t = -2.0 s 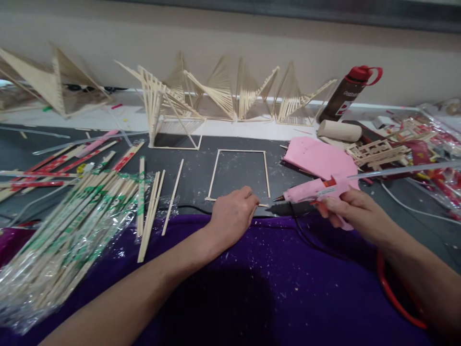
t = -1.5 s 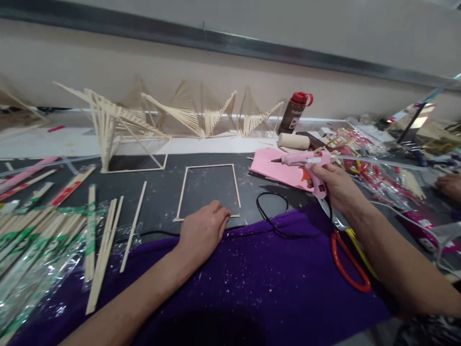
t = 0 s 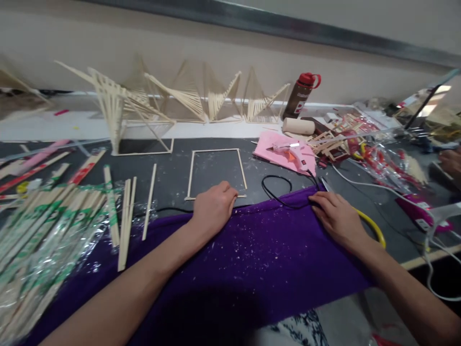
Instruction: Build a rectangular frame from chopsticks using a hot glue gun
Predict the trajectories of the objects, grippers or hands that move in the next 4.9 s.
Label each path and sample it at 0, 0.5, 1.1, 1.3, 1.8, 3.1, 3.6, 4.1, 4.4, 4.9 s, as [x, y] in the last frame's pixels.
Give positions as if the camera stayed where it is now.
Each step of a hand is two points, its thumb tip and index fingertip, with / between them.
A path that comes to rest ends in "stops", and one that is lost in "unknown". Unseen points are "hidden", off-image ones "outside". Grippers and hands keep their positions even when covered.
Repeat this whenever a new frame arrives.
left hand: [237, 197]/[235, 199] [236, 199]/[233, 201] [235, 198]/[232, 200] [235, 197]/[232, 200] [236, 196]/[232, 199] [232, 194]/[233, 197] [233, 199]/[235, 200] [187, 197]/[191, 190] [190, 200]/[194, 194] [191, 198]/[193, 198]
right hand: [315, 210]/[308, 199] [259, 177]/[255, 177] [242, 173]/[248, 175] [243, 173]/[247, 176] [243, 174]/[248, 178] [241, 174]/[246, 177] [246, 196]/[245, 190] [246, 196]/[240, 191] stops

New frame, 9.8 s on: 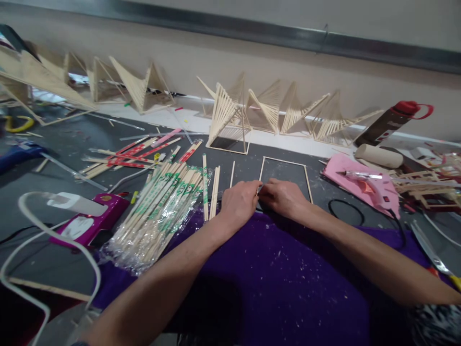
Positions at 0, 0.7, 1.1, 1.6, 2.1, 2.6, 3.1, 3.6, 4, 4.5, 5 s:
left hand: [256, 196]/[261, 186] [255, 197]/[259, 177] [255, 195]/[260, 177] [256, 186]/[259, 175] [262, 179]/[265, 167] [302, 226]/[298, 193] [281, 183]/[278, 179] [362, 140]/[363, 132] [348, 137]/[347, 133] [264, 196]/[267, 190] [294, 204]/[292, 204]
right hand: [263, 196]/[263, 197] [264, 196]/[262, 196] [267, 192]/[268, 195] [280, 177]/[289, 191] [311, 187]/[307, 189] [317, 184]/[298, 190] [319, 193]/[314, 190] [285, 255]/[282, 251] [285, 254]/[283, 252] [328, 208]/[321, 205] [317, 217]/[311, 217]

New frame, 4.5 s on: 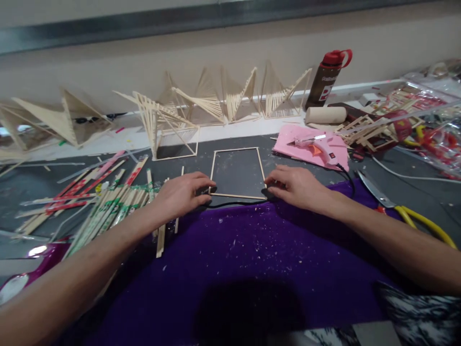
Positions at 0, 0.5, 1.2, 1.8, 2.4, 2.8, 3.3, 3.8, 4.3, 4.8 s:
left hand: [211, 196]/[216, 188] [237, 194]/[241, 194] [257, 194]/[256, 197] [256, 192]/[257, 195] [215, 184]/[221, 182] [241, 188]/[246, 187] [256, 186]/[259, 186] [236, 182]/[238, 181] [222, 185]/[224, 183] [199, 193]/[205, 190]
right hand: [271, 187]/[267, 185] [266, 198]/[265, 199] [270, 191]/[272, 194] [269, 136]/[273, 140] [272, 179]/[265, 180] [272, 184]/[264, 186] [268, 183]/[266, 184] [264, 185]/[262, 188] [275, 137]/[271, 138] [272, 152]/[269, 152]

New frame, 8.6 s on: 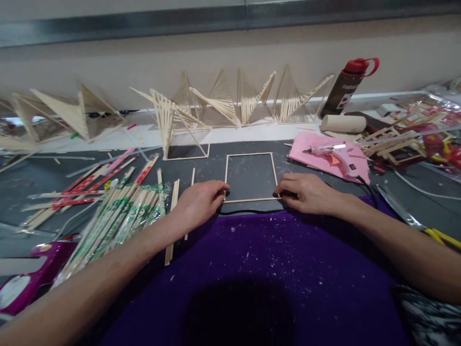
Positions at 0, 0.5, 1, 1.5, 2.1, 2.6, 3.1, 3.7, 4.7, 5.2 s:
pink hot glue gun: [334, 152] [334, 152] [334, 152] [334, 152] [334, 152] [334, 152] [334, 152] [334, 152] [362, 129] [356, 132]
pink pad: [328, 156] [328, 156] [328, 156] [328, 156] [328, 156] [328, 156] [328, 156] [328, 156] [332, 142] [323, 155]
left hand: [224, 195]/[229, 191] [223, 203]/[227, 201] [223, 200]/[226, 202] [223, 200]/[226, 202] [223, 200]/[227, 203] [224, 200]/[228, 202] [225, 200]/[227, 202] [250, 208]/[247, 209] [227, 202]/[228, 203] [230, 197]/[230, 198]
right hand: [286, 197]/[277, 196] [283, 199]/[278, 199] [283, 198]/[278, 199] [283, 196]/[278, 199] [283, 196]/[278, 199] [283, 197]/[278, 199] [285, 192]/[279, 197] [354, 145]/[344, 149] [359, 150]/[364, 148] unknown

